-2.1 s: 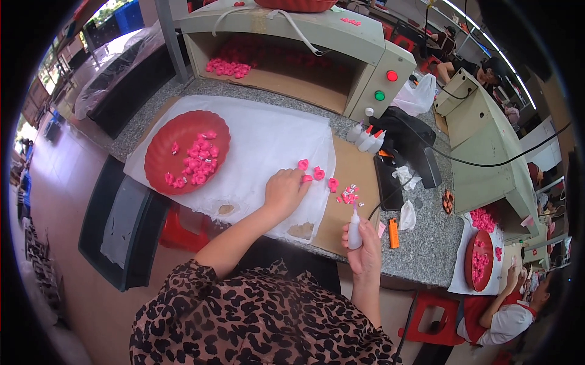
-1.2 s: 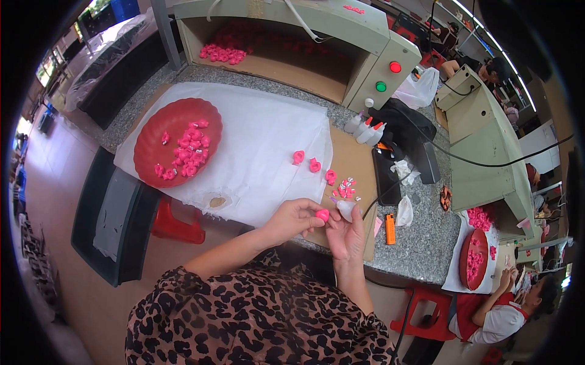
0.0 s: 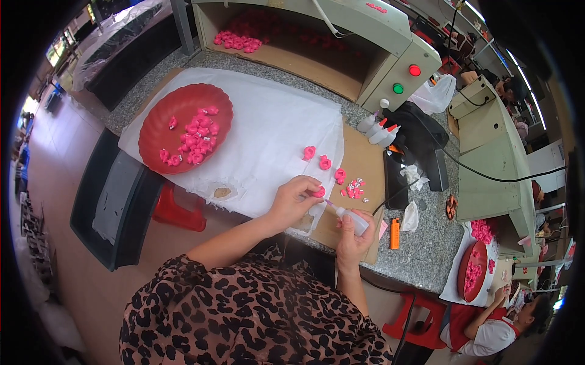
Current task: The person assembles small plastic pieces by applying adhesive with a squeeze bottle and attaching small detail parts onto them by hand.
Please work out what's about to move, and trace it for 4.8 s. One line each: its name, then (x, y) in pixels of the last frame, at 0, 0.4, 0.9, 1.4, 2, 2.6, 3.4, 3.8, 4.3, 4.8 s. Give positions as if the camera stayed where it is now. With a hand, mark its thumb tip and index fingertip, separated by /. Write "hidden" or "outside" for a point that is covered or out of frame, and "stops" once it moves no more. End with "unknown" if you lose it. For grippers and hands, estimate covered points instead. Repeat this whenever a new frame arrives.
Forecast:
translucent glue squeeze bottle: (355, 221) (354, 220) (358, 220) (360, 218) (363, 214) (363, 215) (361, 218) (361, 219) (358, 219) (383, 218)
right hand: (348, 219)/(355, 214) (348, 219)/(355, 214) (352, 216)/(358, 213) (357, 215)/(361, 211) (360, 211)/(365, 207) (359, 212)/(364, 209) (356, 214)/(362, 213) (356, 215)/(361, 213) (353, 215)/(359, 213) (380, 223)/(382, 213)

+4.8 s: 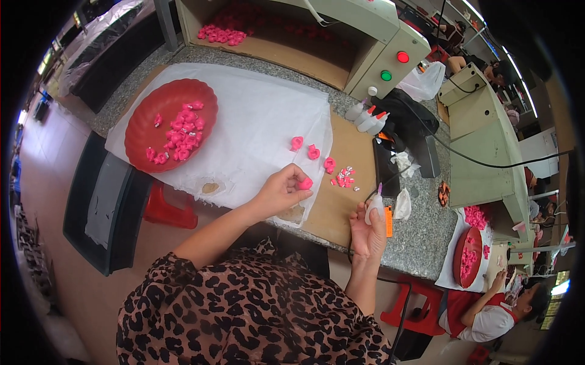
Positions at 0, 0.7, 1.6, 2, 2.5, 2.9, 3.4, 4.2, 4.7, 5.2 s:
translucent glue squeeze bottle: (375, 206) (382, 201) (353, 206) (344, 208) (332, 217) (342, 205) (332, 205) (326, 208) (331, 214) (333, 214)
pink plastic toy piece: (304, 183) (317, 191) (317, 196) (316, 196) (315, 195) (318, 196) (314, 195) (309, 197) (319, 195) (319, 199)
left hand: (310, 197)/(304, 187) (319, 200)/(318, 192) (318, 200)/(322, 194) (317, 202)/(319, 195) (315, 200)/(316, 195) (319, 201)/(323, 194) (317, 200)/(324, 197) (312, 202)/(314, 205) (320, 199)/(331, 201) (324, 205)/(325, 209)
right hand: (372, 212)/(374, 201) (374, 192)/(371, 199) (335, 200)/(335, 200) (327, 201)/(327, 201) (323, 209)/(322, 202) (328, 200)/(322, 198) (321, 199)/(314, 199) (316, 202)/(308, 203) (331, 200)/(321, 201) (329, 203)/(320, 205)

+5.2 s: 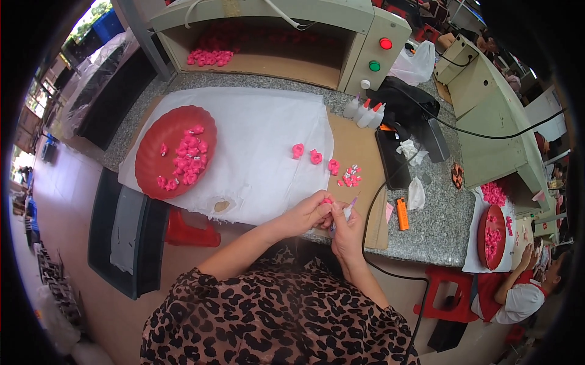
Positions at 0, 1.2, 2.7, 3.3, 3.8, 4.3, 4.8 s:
translucent glue squeeze bottle: (344, 215) (338, 220) (347, 204) (361, 209) (352, 214) stops
pink plastic toy piece: (298, 151) (298, 151) (314, 204) (313, 187) stops
left hand: (333, 207)/(336, 211) (317, 190)/(332, 198) (320, 212)/(322, 201) (320, 196)/(314, 186) stops
right hand: (338, 205)/(330, 208) (341, 200)/(332, 203) (355, 202)/(348, 197) (358, 209)/(363, 204) (346, 214)/(355, 210) stops

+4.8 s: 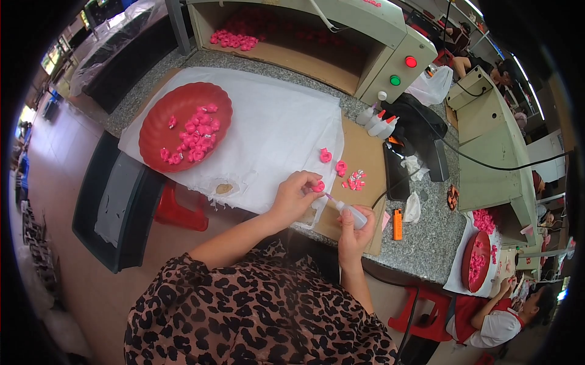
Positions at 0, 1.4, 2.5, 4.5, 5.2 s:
translucent glue squeeze bottle: (354, 215) (367, 210) (366, 210) (364, 214) (367, 209)
right hand: (347, 213)/(355, 210) (362, 207)/(367, 205) (363, 208)/(366, 206) (358, 212)/(364, 211) (369, 210)/(369, 206)

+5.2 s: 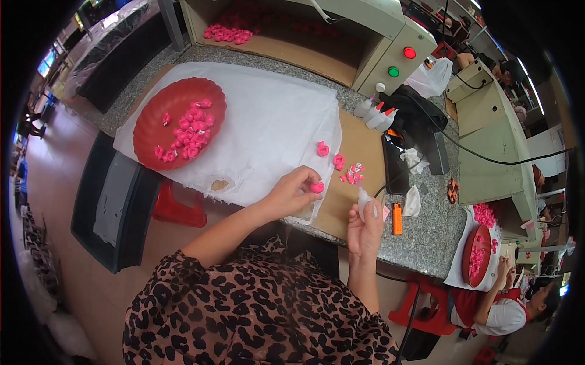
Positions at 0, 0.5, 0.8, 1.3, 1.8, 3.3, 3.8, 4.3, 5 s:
translucent glue squeeze bottle: (366, 203) (386, 195) (365, 188) (349, 215) (345, 214) (352, 205) (339, 214) (341, 213) (340, 218)
pink plastic toy piece: (317, 187) (321, 181) (327, 187) (327, 194) (326, 196) (340, 192) (334, 192) (331, 196) (328, 192)
left hand: (318, 198)/(317, 186) (325, 193)/(320, 185) (325, 192)/(325, 189) (326, 195)/(333, 189) (327, 199)/(332, 194) (344, 199)/(350, 200) (336, 194)/(342, 196) (335, 201)/(341, 204) (330, 195)/(335, 200)
right hand: (367, 205)/(367, 200) (374, 195)/(380, 189) (359, 187)/(364, 182) (346, 200)/(342, 200) (338, 203)/(336, 202) (346, 196)/(344, 190) (342, 196)/(334, 195) (341, 198)/(329, 201) (343, 198)/(336, 202)

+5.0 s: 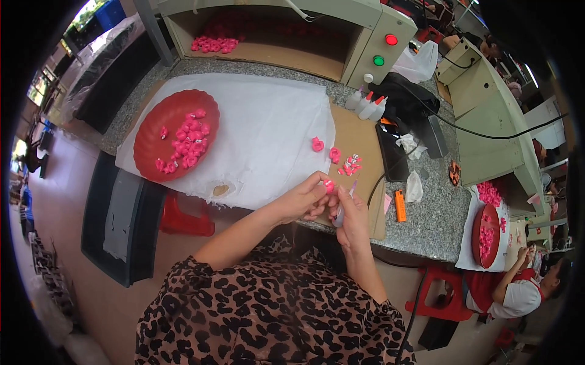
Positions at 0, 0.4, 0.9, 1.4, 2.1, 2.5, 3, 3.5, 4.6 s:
translucent glue squeeze bottle: (342, 211) (342, 209) (343, 211) (341, 215) (340, 208) (343, 206) (350, 210) (352, 205) (355, 205)
pink plastic toy piece: (317, 144) (317, 144) (317, 144) (317, 144) (317, 144) (317, 144) (317, 144) (319, 145) (316, 178)
left hand: (329, 189)/(336, 194) (322, 182)/(333, 195) (321, 185)/(333, 197) (330, 191)/(335, 194) (333, 199)/(338, 200) (334, 197)/(340, 199) (199, 141)/(189, 131) (318, 152)/(316, 145) (319, 187)/(321, 176)
right hand: (343, 190)/(336, 196) (338, 193)/(334, 197) (338, 195)/(335, 199) (342, 193)/(336, 199) (337, 196)/(329, 199) (338, 194)/(330, 198) (356, 198)/(349, 192) (360, 197)/(355, 193) (350, 204)/(357, 199)

